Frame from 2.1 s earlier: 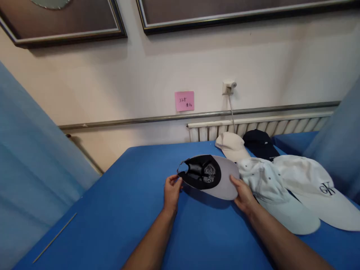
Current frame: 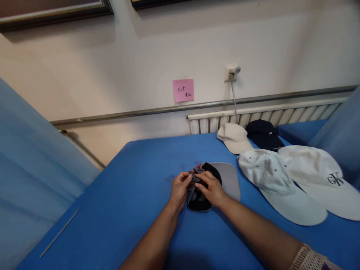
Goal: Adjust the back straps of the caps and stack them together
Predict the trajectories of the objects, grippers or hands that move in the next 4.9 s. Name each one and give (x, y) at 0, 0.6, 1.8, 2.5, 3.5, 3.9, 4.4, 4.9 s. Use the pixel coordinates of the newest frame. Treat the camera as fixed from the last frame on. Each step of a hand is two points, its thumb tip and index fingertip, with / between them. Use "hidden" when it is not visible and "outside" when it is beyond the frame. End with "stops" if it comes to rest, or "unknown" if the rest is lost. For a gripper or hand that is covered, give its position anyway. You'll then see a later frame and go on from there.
left hand: (193, 176)/(192, 176) (200, 182)/(200, 176) (202, 187)/(199, 180) (198, 185)/(198, 183) (198, 186)/(195, 184) (195, 183)/(191, 185) (196, 179)/(196, 183) (194, 176)/(194, 175)
right hand: (198, 184)/(193, 175) (201, 183)/(198, 173) (200, 180)/(202, 179) (201, 184)/(197, 175) (199, 187)/(194, 181) (198, 187)/(196, 183) (196, 194)/(194, 189) (196, 192)/(192, 190)

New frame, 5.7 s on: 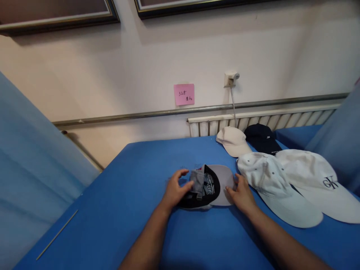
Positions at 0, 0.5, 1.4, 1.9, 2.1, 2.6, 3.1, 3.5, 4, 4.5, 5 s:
grey baseball cap: (207, 186) (205, 195) (170, 160) (160, 173) stops
pale blue baseball cap: (274, 187) (274, 187) (274, 187) (274, 187) (274, 187) (223, 183) (222, 175) (225, 174) stops
left hand: (193, 182)/(189, 172) (185, 181)/(186, 175) (161, 171)/(159, 166) unknown
right hand: (228, 185)/(234, 173) (220, 191)/(217, 191) (208, 202)/(200, 191) (217, 196)/(212, 185) (249, 180)/(257, 166) (234, 172)/(230, 165) (214, 189)/(208, 185) (210, 182)/(209, 181) (205, 195)/(202, 182) (205, 189)/(205, 186) (205, 194)/(206, 192)

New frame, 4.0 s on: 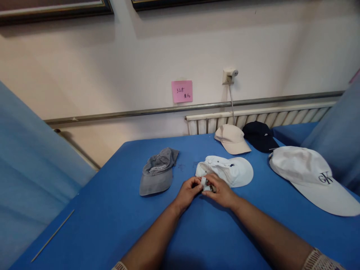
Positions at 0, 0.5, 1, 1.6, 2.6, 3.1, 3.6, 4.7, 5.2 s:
pale blue baseball cap: (223, 172) (223, 172) (224, 173) (215, 179) (208, 162) (163, 151) (156, 171) stops
beige baseball cap: (232, 139) (232, 139) (232, 139) (232, 139) (232, 139) (232, 139) (232, 139) (210, 170) (214, 169)
left hand: (204, 186)/(201, 188) (196, 181)/(197, 177) (202, 192)/(204, 190) (178, 173)/(176, 169) (198, 180)/(199, 179) (155, 167)/(153, 164) (143, 181)/(139, 176) (191, 178)/(192, 175) (197, 179)/(195, 175)
right hand: (204, 192)/(201, 180) (204, 187)/(204, 184) (204, 191)/(204, 189) (218, 179)/(219, 169) (215, 178)/(214, 166) (205, 192)/(202, 189) (229, 165)/(233, 160) (235, 160)/(235, 160) (205, 191)/(200, 186)

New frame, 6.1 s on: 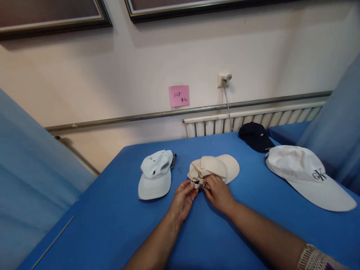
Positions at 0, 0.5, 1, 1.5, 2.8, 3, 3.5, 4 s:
beige baseball cap: (213, 170) (211, 169) (210, 170) (212, 169) (213, 169) (212, 170) (207, 177) (220, 146)
left hand: (194, 185)/(190, 182) (191, 183)/(188, 181) (191, 182)/(190, 183) (205, 195)/(206, 190) (199, 194)/(201, 194) (187, 186)/(187, 184) (186, 183)/(183, 177) (182, 178)/(175, 172)
right hand: (206, 187)/(204, 186) (205, 191)/(201, 187) (206, 191)/(202, 187) (207, 194)/(201, 186) (202, 197)/(199, 192) (203, 198)/(202, 192) (231, 161)/(235, 159) (238, 160)/(239, 158)

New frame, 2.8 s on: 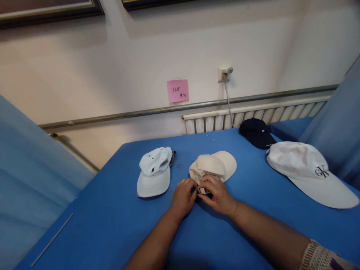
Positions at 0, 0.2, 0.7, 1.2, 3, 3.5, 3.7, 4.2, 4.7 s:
beige baseball cap: (213, 167) (212, 168) (206, 174) (220, 143) (153, 167) stops
white CK logo cap: (307, 170) (307, 170) (307, 170) (307, 170) hidden (265, 164) (229, 170) (212, 167) (219, 167)
left hand: (198, 192)/(200, 192) (186, 184)/(186, 182) (185, 180)/(182, 174) (181, 176)/(174, 169) (188, 190)/(190, 183) (195, 186)/(194, 181) (195, 173)/(201, 174) (197, 178)/(199, 178) (202, 184)/(204, 182)
right hand: (202, 195)/(199, 190) (203, 196)/(201, 191) (231, 158)/(235, 156) (238, 157)/(239, 155) unknown

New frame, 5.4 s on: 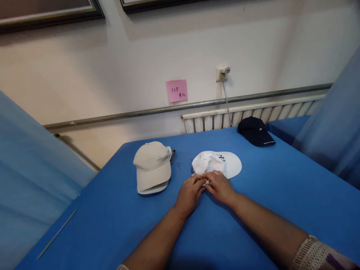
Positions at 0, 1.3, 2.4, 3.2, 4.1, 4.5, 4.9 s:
white CK logo cap: (215, 165) (214, 166) (209, 174) (211, 146) (152, 157) (151, 156) (148, 163)
left hand: (204, 188)/(208, 183) (197, 186)/(198, 188) (188, 178)/(186, 170) (191, 176)/(196, 173) (141, 184)/(138, 181) (137, 174)/(137, 176) (136, 187)/(135, 192)
right hand: (207, 185)/(202, 178) (205, 190)/(199, 186) (230, 159)/(229, 163) (222, 165)/(222, 159) (225, 167)/(226, 164) (232, 162)/(233, 160) (230, 163)/(232, 161)

